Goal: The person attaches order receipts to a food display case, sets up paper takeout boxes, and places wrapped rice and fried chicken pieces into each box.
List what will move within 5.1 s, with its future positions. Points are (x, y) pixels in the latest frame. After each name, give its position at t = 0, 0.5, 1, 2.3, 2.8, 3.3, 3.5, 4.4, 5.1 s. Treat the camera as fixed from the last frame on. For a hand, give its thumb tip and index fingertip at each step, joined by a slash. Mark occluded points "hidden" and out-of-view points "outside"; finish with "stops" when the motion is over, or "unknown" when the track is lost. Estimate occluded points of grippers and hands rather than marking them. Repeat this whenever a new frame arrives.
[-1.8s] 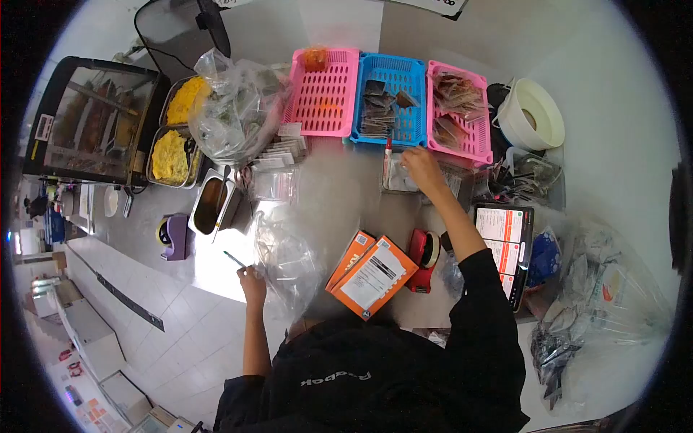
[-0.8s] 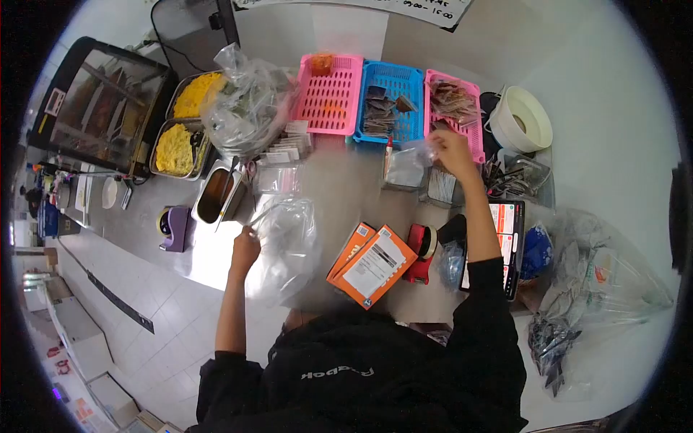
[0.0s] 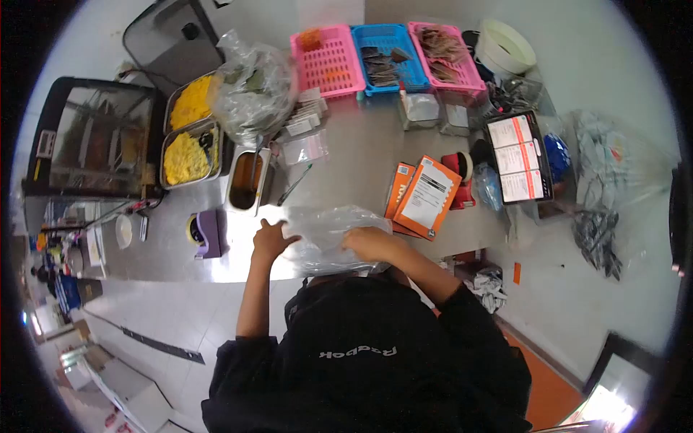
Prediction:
clear plastic carrier bag: (330, 238) (404, 254) (404, 254) (379, 239) (351, 219) (338, 237) (338, 248) (347, 246) (380, 249)
stack of orange takeout boxes: (424, 197) (421, 197) (415, 194) (383, 244) (344, 226) (342, 231) (342, 231) (349, 232) (369, 244)
left hand: (301, 241)/(282, 222) (406, 183)/(396, 178) (401, 195)/(386, 172) (331, 209)/(319, 182) (330, 248)/(343, 260) (323, 250)/(307, 225) (330, 204)/(333, 180) (383, 297)/(384, 278) (395, 237)/(410, 216)
right hand: (352, 249)/(346, 246) (443, 189)/(439, 182) (437, 182)/(423, 179) (410, 212)/(394, 210) (362, 198)/(358, 196) (321, 305)/(321, 298) (327, 322)/(323, 314) (340, 249)/(343, 229) (387, 249)/(406, 219)

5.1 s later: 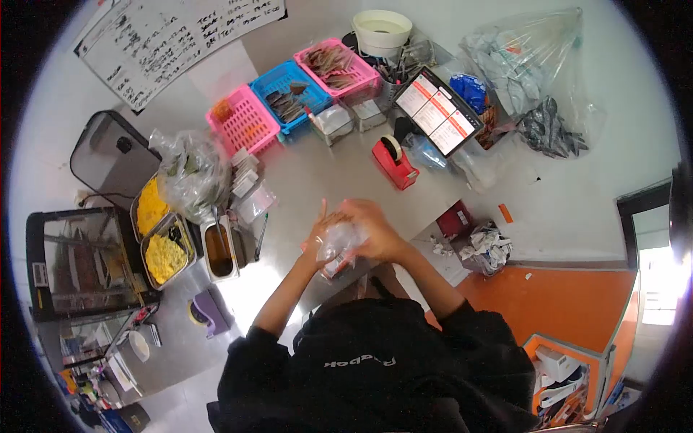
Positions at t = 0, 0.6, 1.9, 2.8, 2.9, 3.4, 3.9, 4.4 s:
clear plastic carrier bag: (340, 245) (330, 184) (337, 225) (336, 219) (336, 219) (334, 217) (334, 218) (328, 215)
stack of orange takeout boxes: (338, 251) (340, 174) (332, 218) stops
left hand: (356, 233)/(358, 208) (315, 156)/(307, 147) (322, 221)/(325, 205) (325, 213)/(309, 208) (329, 212)/(317, 208) (333, 214)/(330, 210) (334, 213)/(330, 206) (338, 208)/(332, 199)
right hand: (347, 243)/(348, 209) (362, 157)/(349, 152) (333, 199)/(329, 198) (335, 213)/(335, 208) (337, 210)/(337, 207) (340, 204)/(337, 202) (343, 208)/(338, 205) (386, 169)/(387, 164)

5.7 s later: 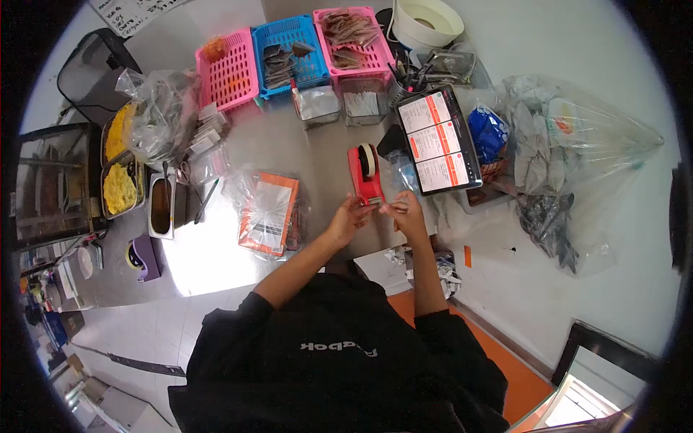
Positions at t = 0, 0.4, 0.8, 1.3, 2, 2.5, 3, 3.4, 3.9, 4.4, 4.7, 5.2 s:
left hand: (350, 192)/(367, 196) (348, 196)/(361, 200) (352, 219)/(351, 215) (357, 227)/(354, 224) stops
right hand: (385, 205)/(396, 200) (373, 231)/(380, 217) (391, 197)/(395, 170) (405, 168)/(404, 145) (403, 154)/(398, 135) (401, 146)/(395, 129) (402, 151)/(396, 132) (437, 159)/(436, 140) (412, 163)/(410, 150) (427, 158)/(430, 145) (412, 158)/(414, 148) (424, 151)/(428, 141)

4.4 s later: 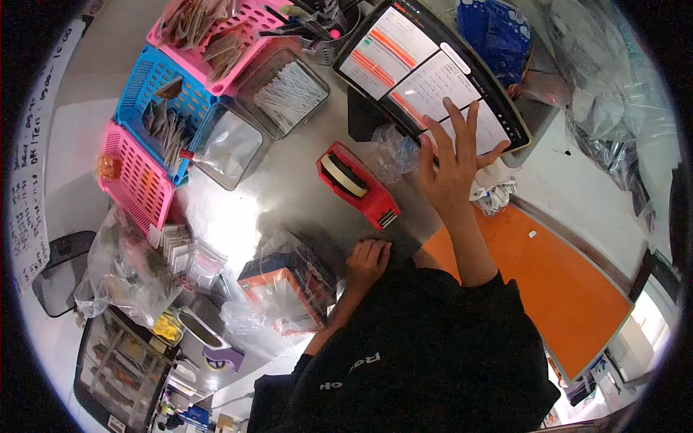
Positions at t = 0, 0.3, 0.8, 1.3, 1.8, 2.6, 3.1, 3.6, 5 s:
clear plastic carrier bag: (281, 286) (281, 286) (281, 286) (281, 286) (281, 286) (281, 286) (281, 286) (281, 286) (290, 267)
stack of orange takeout boxes: (285, 288) (285, 288) (285, 288) (285, 288) (285, 288) (285, 288) (285, 288) (285, 288) (289, 264)
left hand: (388, 245)/(382, 244) (387, 244)/(381, 243) (387, 245)/(382, 243) (387, 245)/(382, 244) (385, 249)/(377, 245) (380, 255)/(373, 248) (382, 254)/(373, 253) (385, 248)/(375, 249) (261, 292)/(276, 288)
right hand: (430, 137)/(425, 118) (407, 148)/(401, 131) (420, 131)/(419, 114) (400, 149)/(396, 131) (355, 216)/(347, 203) (294, 337)/(270, 348) (290, 334)/(270, 357) (408, 162)/(406, 131) (415, 95)/(417, 65)

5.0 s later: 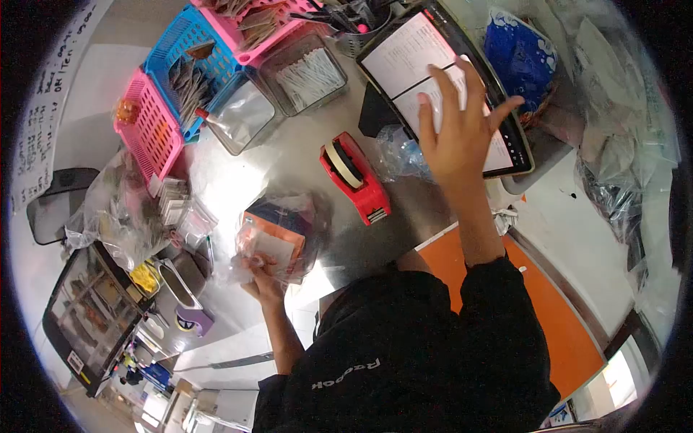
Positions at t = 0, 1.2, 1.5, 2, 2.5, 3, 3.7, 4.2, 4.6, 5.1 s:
clear plastic carrier bag: (275, 241) (277, 241) (275, 247) (270, 248) (352, 314) (425, 429) (468, 399) stops
stack of orange takeout boxes: (275, 238) (277, 241) (275, 249) (272, 249) (353, 320) (425, 427) (470, 397) (463, 398) stops
short order receipt: hidden hidden hidden hidden (515, 432) (515, 432) (519, 429) outside outside (480, 412)
left hand: (241, 258)/(256, 258) (253, 247)/(264, 242) (253, 247)/(268, 247) (236, 262)/(257, 245) (358, 367)/(369, 348) outside (448, 422)/(457, 424) outside outside (497, 404)/(496, 399)
right hand: (424, 99)/(431, 70) (365, 133)/(363, 110) (345, 242)/(340, 226) (366, 350)/(372, 350) (408, 409)/(424, 413) outside (516, 432)/outside outside outside (474, 423)/(482, 419)

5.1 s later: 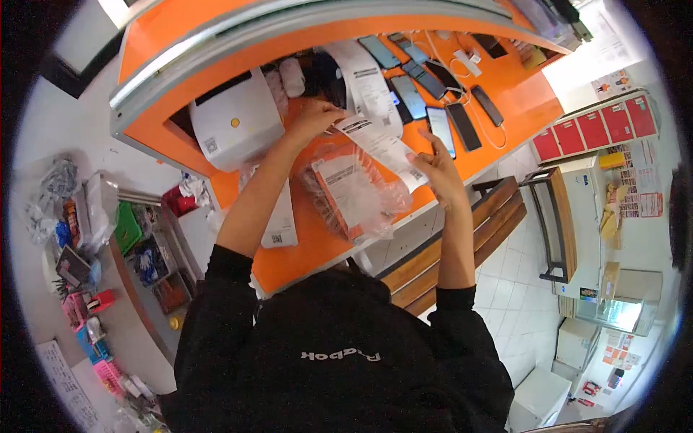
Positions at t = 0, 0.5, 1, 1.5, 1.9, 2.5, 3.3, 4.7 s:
short order receipt: (383, 149) (378, 162) (370, 167) (368, 174) (372, 177) (392, 133) stops
long receipt strip: (367, 84) (367, 84) (367, 84) (367, 84) (367, 84) (374, 91) (438, 121) (389, 124)
left hand: (347, 114)/(343, 119) (325, 148)/(320, 146) (360, 221)/(352, 212) (368, 231)/(371, 214) (371, 228)/(365, 205) (428, 156)/(403, 129) (432, 176)/(400, 151) (342, 86)/(345, 61)
right hand: (411, 159)/(420, 134) (410, 153)/(415, 138) (408, 191)/(420, 175) (389, 216)/(388, 227) (378, 225)/(395, 223) (391, 122)/(392, 114) (392, 104)/(385, 66) (386, 102)/(371, 88)

